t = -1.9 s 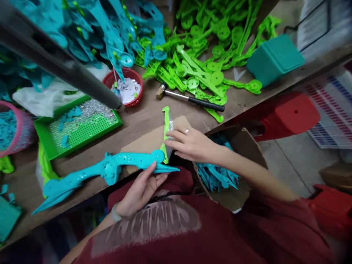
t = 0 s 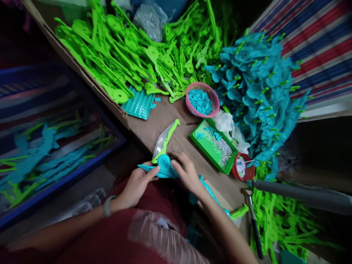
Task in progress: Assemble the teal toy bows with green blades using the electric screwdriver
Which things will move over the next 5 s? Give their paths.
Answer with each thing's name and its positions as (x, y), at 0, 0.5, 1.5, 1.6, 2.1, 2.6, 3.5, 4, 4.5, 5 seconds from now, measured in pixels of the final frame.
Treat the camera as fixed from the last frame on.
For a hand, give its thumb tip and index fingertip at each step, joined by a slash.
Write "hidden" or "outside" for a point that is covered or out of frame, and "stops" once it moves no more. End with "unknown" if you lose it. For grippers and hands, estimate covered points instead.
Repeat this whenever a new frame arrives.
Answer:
teal toy bow with green blades: (194, 191) (195, 178) (220, 183) (220, 183) (202, 176) (202, 172) (199, 174) stops
gray electric screwdriver: (303, 194) (303, 194) (313, 160) (289, 151) (279, 149) (282, 151) (329, 257) (323, 251) (317, 245) (311, 239)
left hand: (161, 168)/(163, 164) (162, 158)/(165, 163) (225, 147)/(230, 142) (226, 151)/(224, 147) (207, 191)/(211, 190) (211, 191)/(216, 187) (214, 207)/(220, 206) (217, 209)/(225, 208) (216, 210)/(225, 209) (218, 208)/(226, 207)
right hand: (167, 161)/(166, 153) (197, 168)/(198, 154) (261, 152)/(263, 147) (251, 144)/(250, 141) (246, 144)/(245, 140) (247, 142)/(244, 139) (283, 234)/(291, 224) unknown

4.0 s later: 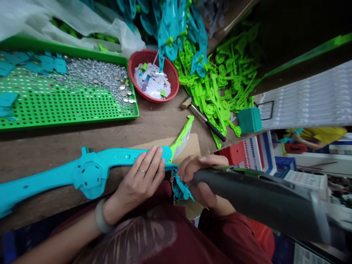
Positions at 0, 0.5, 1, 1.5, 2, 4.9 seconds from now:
teal toy bow with green blades: (91, 174) (90, 177) (90, 176) (90, 176) (72, 185) (85, 186)
gray electric screwdriver: (259, 167) (248, 161) (238, 156) (231, 161) hidden hidden
left hand: (158, 171)/(165, 159) (157, 173)/(166, 160) (156, 171)/(164, 159) (156, 172)/(164, 160) (164, 182)/(159, 162) outside

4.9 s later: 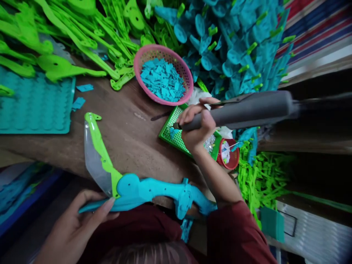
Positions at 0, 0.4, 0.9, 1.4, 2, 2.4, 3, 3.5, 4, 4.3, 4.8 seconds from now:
teal toy bow with green blades: (184, 197) (172, 194) (159, 191) (130, 197) (189, 197) (189, 199) (190, 200) (191, 234) (188, 235) (173, 196) (130, 189)
gray electric screwdriver: (239, 111) (225, 112) (247, 211) hidden (227, 105) (224, 107) (294, 155) hidden hidden hidden hidden
right hand: (211, 114)/(206, 106) (194, 108)/(195, 106) (202, 215)/(198, 168) (117, 241)/(122, 212) (197, 105)/(189, 98) (196, 105)/(191, 99) (251, 144)/(251, 129) unknown

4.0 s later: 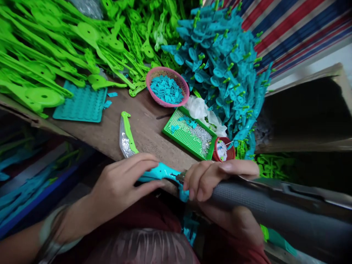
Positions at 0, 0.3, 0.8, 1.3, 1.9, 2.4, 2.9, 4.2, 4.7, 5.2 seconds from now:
teal toy bow with green blades: (180, 186) (172, 176) (139, 164) (134, 171) (183, 178) (196, 180) (199, 191) hidden (186, 181) (185, 182)
gray electric screwdriver: (245, 182) (235, 183) (159, 180) (166, 169) (286, 161) stops
small hammer with black handle: hidden hidden hidden hidden (257, 200) (251, 192) hidden (223, 202) (151, 138) (147, 131)
left hand: (156, 179)/(155, 172) (131, 174)/(125, 167) (127, 167)/(129, 177) (125, 168)/(127, 175) (199, 187)/(200, 180) (203, 186)/(202, 174) (214, 202)/(220, 198) unknown

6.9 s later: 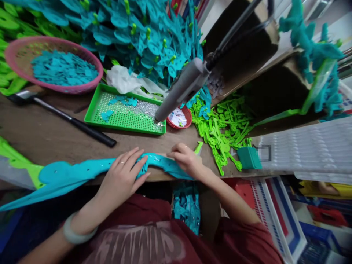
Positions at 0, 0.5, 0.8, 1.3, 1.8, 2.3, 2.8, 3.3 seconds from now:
teal toy bow with green blades: (137, 166) (138, 168) (138, 167) (138, 168) (138, 170) (146, 149) (146, 136) (138, 165)
left hand: (147, 171)/(148, 158) (148, 176)/(149, 158) (146, 175)/(149, 158) (145, 173)/(148, 158) (144, 173)/(147, 159) (156, 151)/(142, 150) (58, 117)/(65, 106) (89, 177)/(95, 154)
right hand: (176, 152)/(170, 152) (168, 167)/(165, 165) (167, 167)/(165, 166) (169, 166)/(168, 165) (169, 165)/(165, 164) (196, 165)/(194, 158) (197, 149)/(194, 146) (182, 182)/(174, 178)

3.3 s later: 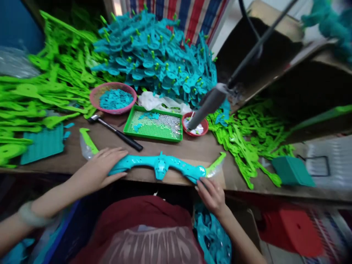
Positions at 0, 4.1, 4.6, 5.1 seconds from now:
teal toy bow with green blades: (161, 165) (156, 187) (156, 187) (44, 242)
left hand: (127, 171)/(131, 155) (69, 174)/(43, 173) (61, 173)/(40, 172) unknown

